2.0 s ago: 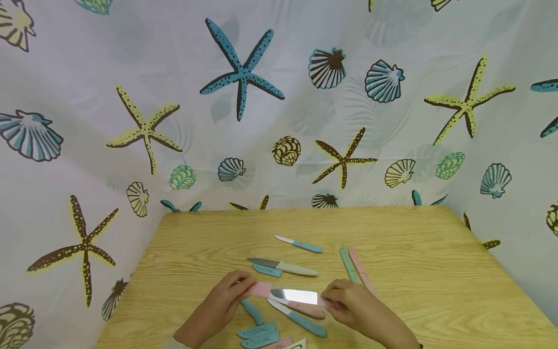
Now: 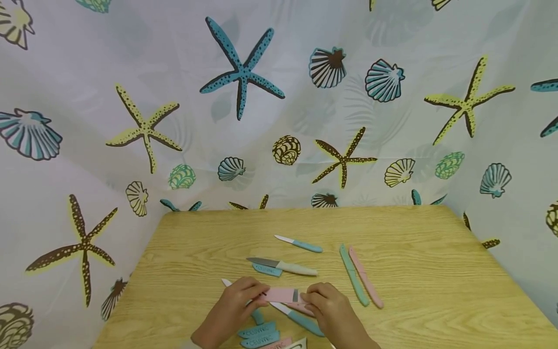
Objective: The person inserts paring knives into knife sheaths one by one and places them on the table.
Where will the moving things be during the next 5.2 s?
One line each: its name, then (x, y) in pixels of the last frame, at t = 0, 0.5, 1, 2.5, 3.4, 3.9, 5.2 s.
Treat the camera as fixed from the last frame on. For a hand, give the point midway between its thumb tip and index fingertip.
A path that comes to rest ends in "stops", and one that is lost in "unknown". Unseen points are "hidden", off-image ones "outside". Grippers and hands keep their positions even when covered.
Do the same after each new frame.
pink-handled knife with wide steel blade: (301, 297) (298, 300) (329, 288) (378, 280) stops
wide pink slotted knife sheath: (276, 295) (279, 297) (306, 279) (368, 263) stops
blue knife sheath: (267, 270) (267, 270) (267, 270) (267, 270) (267, 270) (270, 272) (223, 270)
left hand: (271, 290) (274, 291) (272, 283) (259, 290) (271, 268) (270, 270) (226, 270)
right hand: (304, 297) (301, 299) (333, 289) (376, 277) (363, 293) (361, 299) (316, 298)

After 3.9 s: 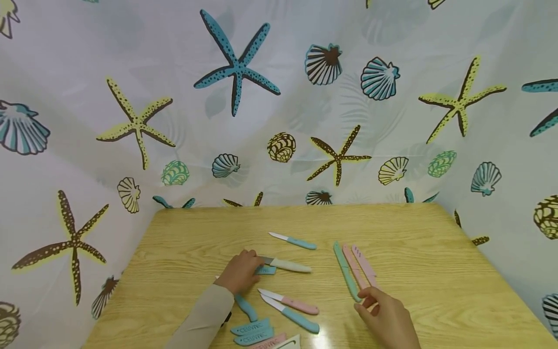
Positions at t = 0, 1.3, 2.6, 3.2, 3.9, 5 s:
blue knife sheath: (264, 269) (217, 268) (205, 281) (208, 281) (218, 276) (241, 285)
blue-handled paring knife: (238, 299) (238, 299) (237, 297) (236, 297) (271, 282) (287, 301)
left hand: (265, 268) (220, 268) (210, 278) (212, 278) (222, 273) (242, 279)
right hand: (354, 296) (311, 295) (247, 293) (248, 294) (281, 287) (299, 302)

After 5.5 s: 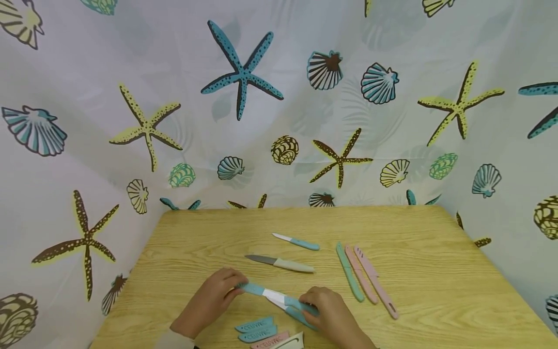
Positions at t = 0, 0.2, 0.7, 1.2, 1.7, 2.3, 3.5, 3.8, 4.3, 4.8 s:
blue knife sheath: (249, 288) (251, 289) (261, 295) (263, 297) (275, 285) (376, 254) (378, 259) stops
blue-handled paring knife: (288, 301) (286, 299) (282, 301) (282, 304) (293, 294) (387, 273) (387, 276) stops
left hand: (250, 282) (252, 283) (262, 288) (264, 290) (266, 279) (259, 290) (259, 297) (262, 306) stops
right hand: (300, 302) (298, 301) (295, 301) (296, 302) (309, 297) (388, 281) (389, 282) (382, 279) (372, 294) (368, 301)

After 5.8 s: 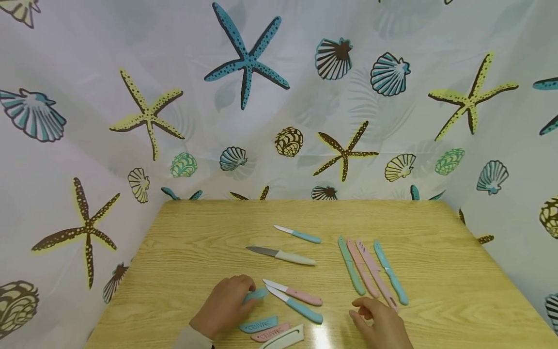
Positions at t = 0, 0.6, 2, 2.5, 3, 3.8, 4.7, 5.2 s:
blue knife sheath: (253, 296) (259, 283) (261, 291) (260, 291) (263, 290) (261, 290) (268, 294) (273, 296)
blue-handled paring knife: (293, 303) (293, 303) (293, 305) (295, 303) (308, 300) (312, 301) (305, 301) (301, 303)
left hand: (259, 290) (263, 279) (265, 286) (265, 287) (266, 285) (264, 285) (272, 290) (276, 292)
right hand: (348, 302) (319, 299) (302, 302) (301, 304) (314, 302) (319, 303) (313, 301) (309, 302)

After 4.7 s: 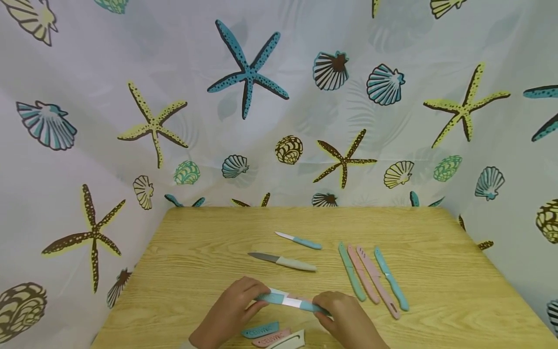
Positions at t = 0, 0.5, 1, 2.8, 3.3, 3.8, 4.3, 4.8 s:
blue knife sheath: (269, 298) (273, 300) (275, 302) hidden (391, 260) stops
blue-handled paring knife: (305, 305) (301, 307) (298, 307) hidden (401, 277) stops
left hand: (272, 294) (276, 297) (278, 298) (268, 299) (268, 302) (270, 304) (269, 310) (271, 320)

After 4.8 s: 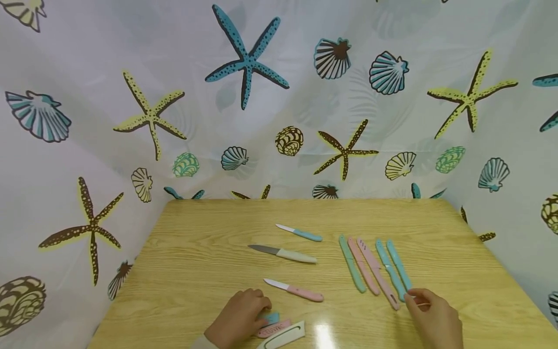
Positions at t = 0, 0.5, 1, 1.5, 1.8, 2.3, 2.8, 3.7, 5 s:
blue knife sheath: (269, 319) (265, 311) (262, 305) (258, 301) (259, 305) (260, 309) (257, 309) (256, 309) (265, 300)
blue-handled paring knife: (298, 233) (298, 233) (298, 233) (298, 233) (298, 233) (298, 234) (298, 233) (299, 239) (321, 269)
left hand: (271, 312) (268, 307) (264, 300) (262, 296) (262, 298) (264, 303) (261, 304) (260, 304) (269, 295)
right hand: (401, 287) (382, 305) (357, 292) (332, 260) (319, 244) (308, 231) (304, 233) (307, 240) (330, 272)

